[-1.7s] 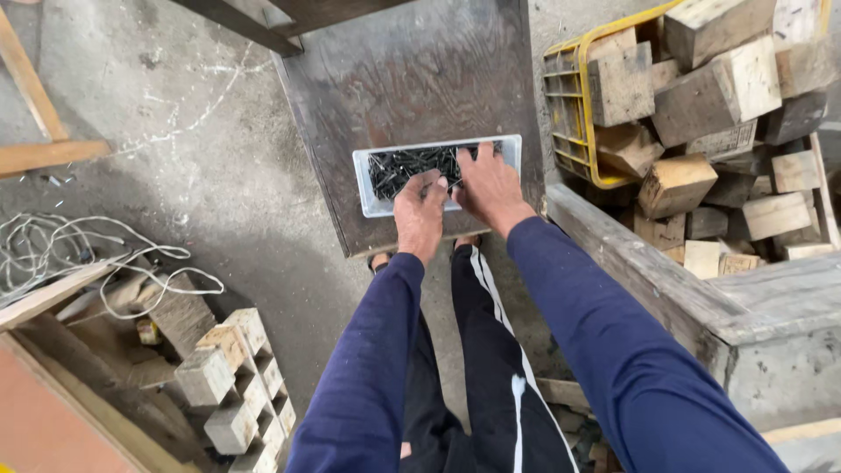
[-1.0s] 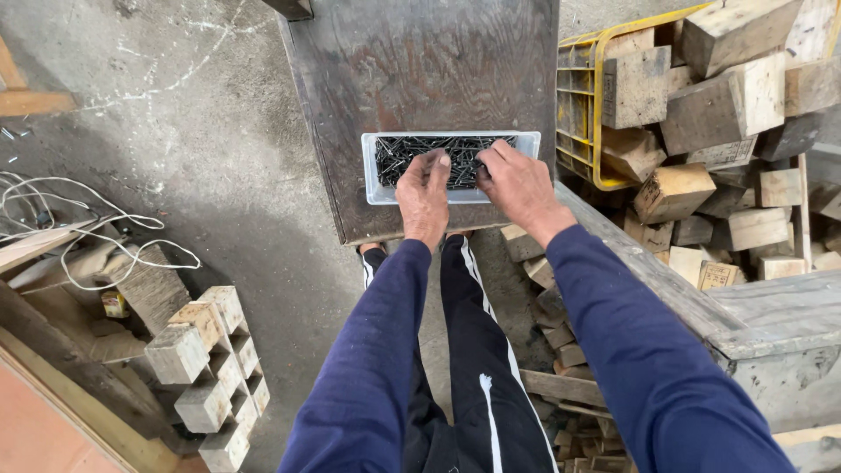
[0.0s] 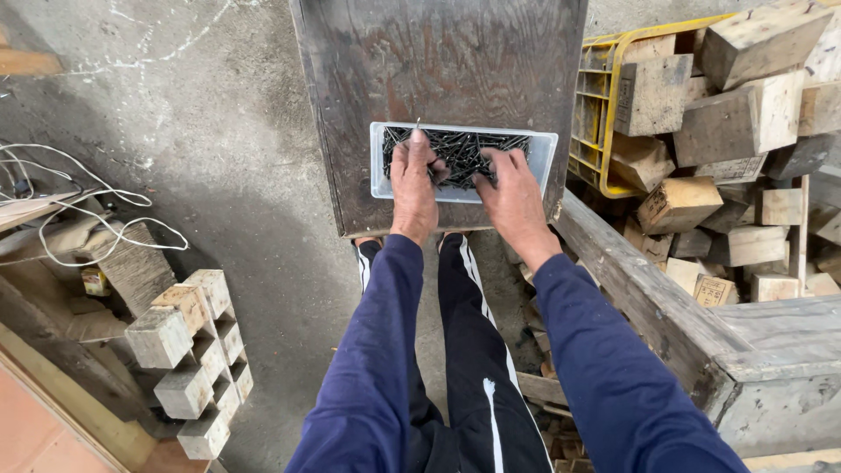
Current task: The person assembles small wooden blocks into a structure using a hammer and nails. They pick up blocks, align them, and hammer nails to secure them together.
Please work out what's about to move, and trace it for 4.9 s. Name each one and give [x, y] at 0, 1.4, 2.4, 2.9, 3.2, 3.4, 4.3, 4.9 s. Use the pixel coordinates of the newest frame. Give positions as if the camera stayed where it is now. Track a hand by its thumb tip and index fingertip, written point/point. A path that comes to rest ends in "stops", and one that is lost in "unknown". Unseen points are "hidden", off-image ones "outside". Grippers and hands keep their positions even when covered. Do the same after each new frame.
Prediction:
bunch of black nails: [432, 166] [479, 175] [470, 228] [686, 353] [723, 457] outside outside outside
left hand: [414, 132]/[425, 147] [462, 145]/[480, 153] [423, 167]/[450, 184] [701, 272]/[694, 311] [764, 380]/[739, 409] [760, 444]/[738, 470] outside outside
right hand: [477, 178]/[482, 152] [496, 194]/[493, 190] [492, 242]/[495, 234] [691, 370]/[700, 356] outside outside outside outside

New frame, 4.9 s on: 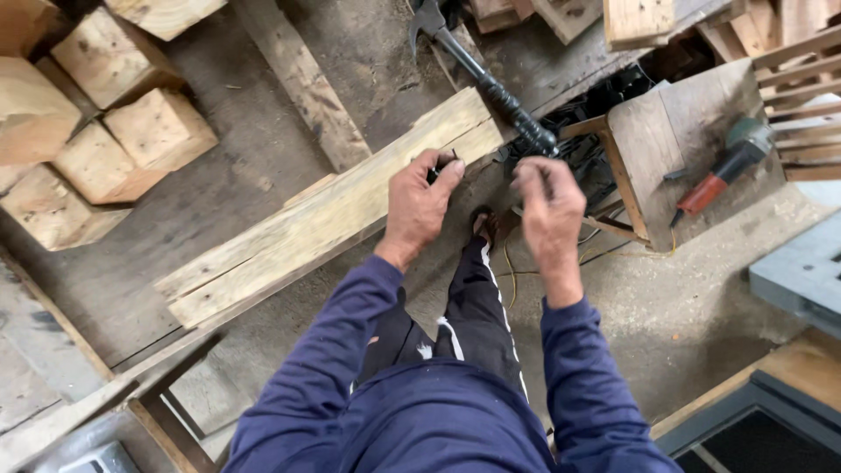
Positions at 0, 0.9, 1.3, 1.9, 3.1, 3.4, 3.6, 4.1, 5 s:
bunch of black nails: [439, 167] [453, 140] [454, 136] [450, 142] [447, 142] [457, 138] [464, 138] [461, 146] [408, 108]
claw hammer: [476, 72] [510, 71] [561, 239] [493, 222] [556, 183] [521, 222] [516, 216] [546, 210] [525, 201]
left hand: [458, 169]/[457, 170] [469, 134]/[462, 130] [468, 138]/[461, 137] [465, 135]/[459, 134] [464, 135]/[458, 133] [473, 136]/[469, 131] [475, 139]/[473, 132] [470, 139]/[472, 131] [418, 108]/[413, 96]
right hand: [520, 170]/[521, 164] [528, 153]/[527, 139] [564, 290]/[571, 278] [538, 260]/[533, 225] [553, 236]/[542, 252] [519, 274]/[517, 282] [512, 268]/[510, 278] [516, 264]/[513, 274] [527, 247]/[522, 265]

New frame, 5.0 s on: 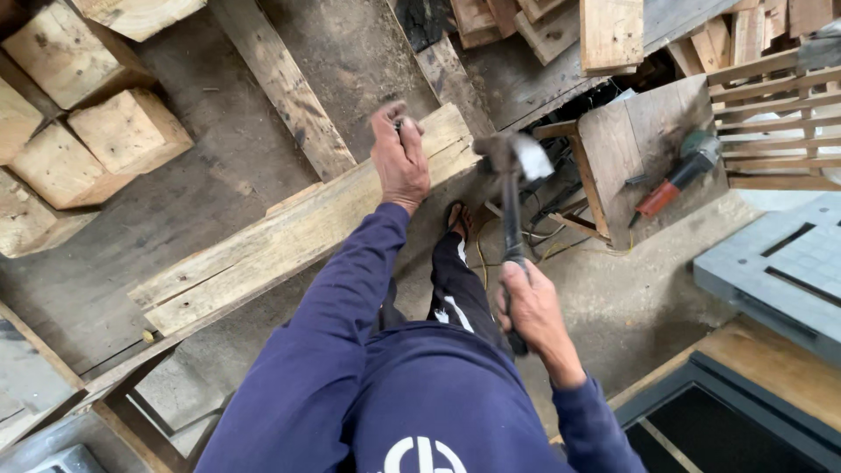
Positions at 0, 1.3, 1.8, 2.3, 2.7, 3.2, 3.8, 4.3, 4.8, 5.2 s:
bunch of black nails: [398, 125] [396, 132] [428, 137] [416, 126] [422, 129] [422, 116] [419, 120] [443, 124] [406, 121] [405, 117]
claw hammer: [513, 223] [540, 247] [512, 209] [542, 240] [535, 253] [539, 246] [536, 210] [597, 156] [788, 194] [830, 211]
long pale cracked plank: [306, 226] [306, 226] [320, 227] [322, 225] [323, 228] [325, 215] [332, 228] stops
left hand: [409, 126]/[403, 112] [412, 114]/[405, 115] [442, 119]/[429, 130] [432, 116]/[423, 128] [436, 116]/[426, 130] [438, 109]/[427, 122] [449, 107]/[445, 111] [464, 125]/[457, 119] [413, 115]/[414, 107] [409, 110]/[408, 96]
right hand: [513, 265]/[508, 281] [535, 298]/[542, 291] [580, 173]/[565, 163] [579, 257]/[571, 224] [583, 247]/[579, 221] [583, 222]/[570, 201] [556, 261]/[555, 246] [558, 250]/[546, 244] [620, 246]/[593, 231] [756, 237]/[710, 203]

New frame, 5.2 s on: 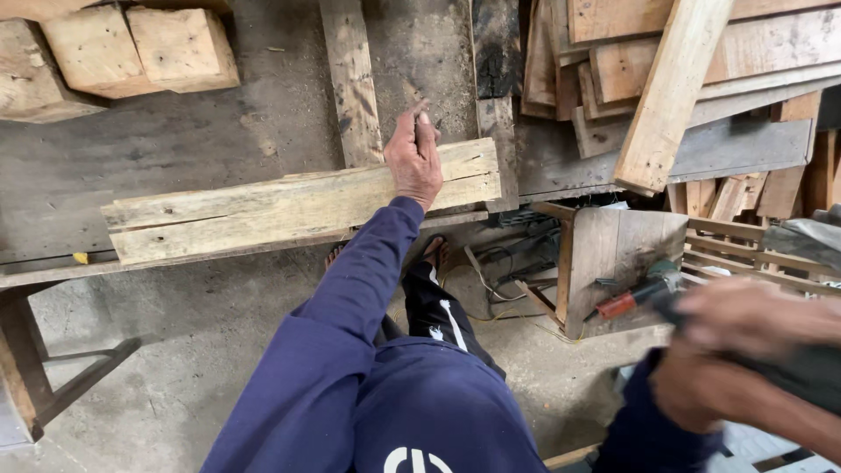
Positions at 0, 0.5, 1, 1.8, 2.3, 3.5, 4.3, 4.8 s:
bunch of black nails: [418, 124] [415, 133] [410, 125] [234, 216] [115, 279] hidden hidden hidden
claw hammer: [775, 361] [791, 351] [559, 211] [476, 57] [367, 150] [367, 150] hidden hidden
long pale cracked plank: [302, 206] [302, 206] [302, 206] [302, 206] [290, 209] [257, 213] [235, 209] [238, 215]
pale wooden block: hidden hidden hidden [146, 207] [146, 207] hidden hidden [158, 266]
orange-brown wooden block: hidden hidden hidden hidden [383, 163] [340, 159] hidden hidden
left hand: [424, 118]/[427, 104] [425, 118]/[417, 103] [421, 111]/[422, 115] [192, 291]/[206, 294] [124, 262]/[125, 258] [86, 259]/[95, 246] [87, 260]/[83, 245] [119, 298]/[62, 195]
right hand: [699, 354]/[669, 308] [686, 310]/[646, 295] [533, 276]/[521, 276] [529, 102]/[543, 83] [301, 320]/[296, 304] [307, 270]/[355, 240] [215, 276]/[242, 227] [189, 259]/[164, 211]

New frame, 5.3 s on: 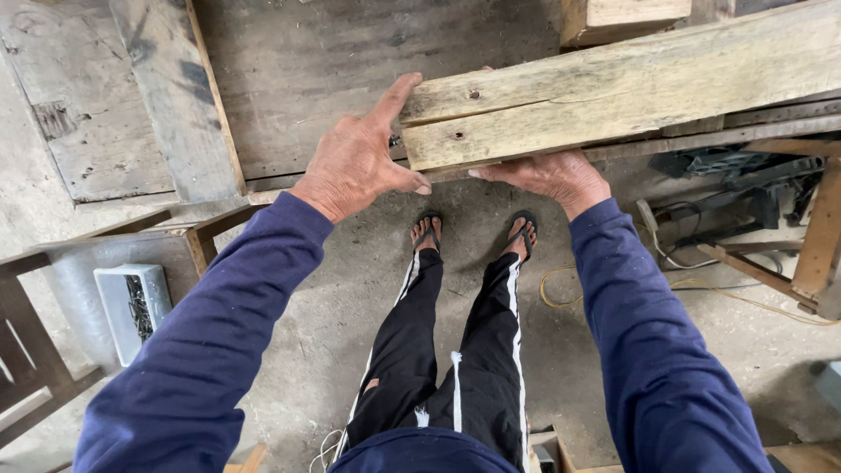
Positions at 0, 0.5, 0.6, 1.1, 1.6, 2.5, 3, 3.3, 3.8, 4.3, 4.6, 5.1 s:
bunch of black nails: hidden [396, 144] [399, 143] [408, 144] [402, 146] [392, 169] [387, 181] [422, 168] [415, 175] [414, 177] [407, 151] [404, 151]
long pale cracked plank: [631, 89] [617, 97] [616, 99] [624, 97] [618, 95] [615, 88] [605, 105] [620, 97] [629, 93] [622, 96] [640, 93] [668, 75]
pale wooden block: [457, 171] [465, 173] [463, 174] [461, 85] [459, 85] [454, 91] [454, 91] [454, 91] [456, 91] [456, 91] [461, 87] [447, 89]
orange-brown wooden block: hidden hidden hidden hidden hidden outside [767, 5] [760, 9] [789, 6] [786, 6] [819, 9] outside
left hand: [425, 198]/[410, 79] [433, 200]/[417, 75] [434, 201]/[418, 76] [430, 187]/[416, 80] [424, 186]/[417, 80] [433, 189]/[422, 81] [412, 163]/[412, 146] [444, 157]/[428, 140] [437, 158]/[426, 140] [436, 160]/[421, 141] [433, 153]/[412, 142] [428, 141]/[407, 156]
right hand: [485, 176]/[464, 154] [492, 178]/[467, 154] [492, 178]/[469, 155] [484, 176]/[472, 133] [478, 174]/[477, 120] [465, 173]/[473, 159] [469, 164]/[489, 152] [481, 190]/[488, 184] [476, 178]/[484, 100] [473, 180]/[473, 106] [470, 174]/[482, 118] [495, 141]/[513, 132]

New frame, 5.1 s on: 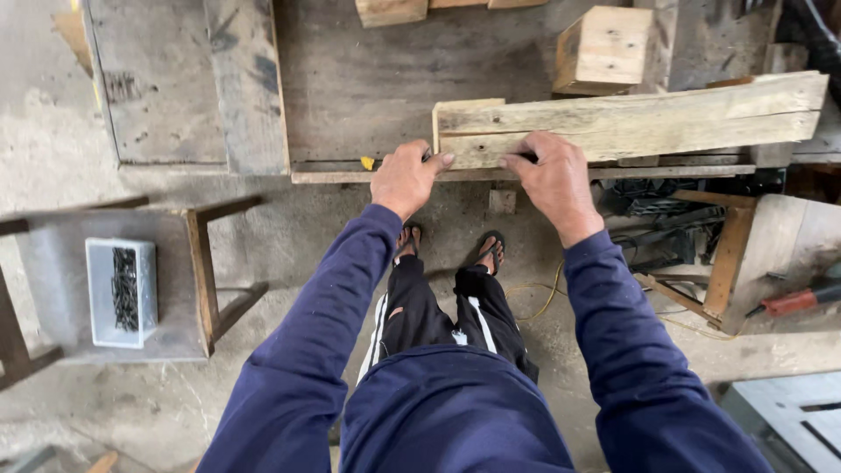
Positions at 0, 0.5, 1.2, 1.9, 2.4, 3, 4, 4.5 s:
bunch of black nails: [427, 156] [451, 176] [461, 153] [457, 159] [477, 143] [478, 146] [488, 139] [476, 135]
claw hammer: [817, 33] [817, 33] [817, 33] outside [739, 76] [528, 207] [583, 222] [535, 212]
long pale cracked plank: [631, 125] [639, 118] [649, 120] stops
left hand: [450, 150]/[427, 161] [449, 167]/[463, 148] [479, 132]/[479, 139] [479, 142]/[468, 146] [498, 136]/[489, 130] [500, 148]/[498, 139] [495, 154]/[491, 145] [484, 138]/[490, 130]
right hand: [504, 156]/[518, 151] [503, 157]/[518, 149] [505, 160]/[518, 153] [813, 73]/[840, 52] unknown

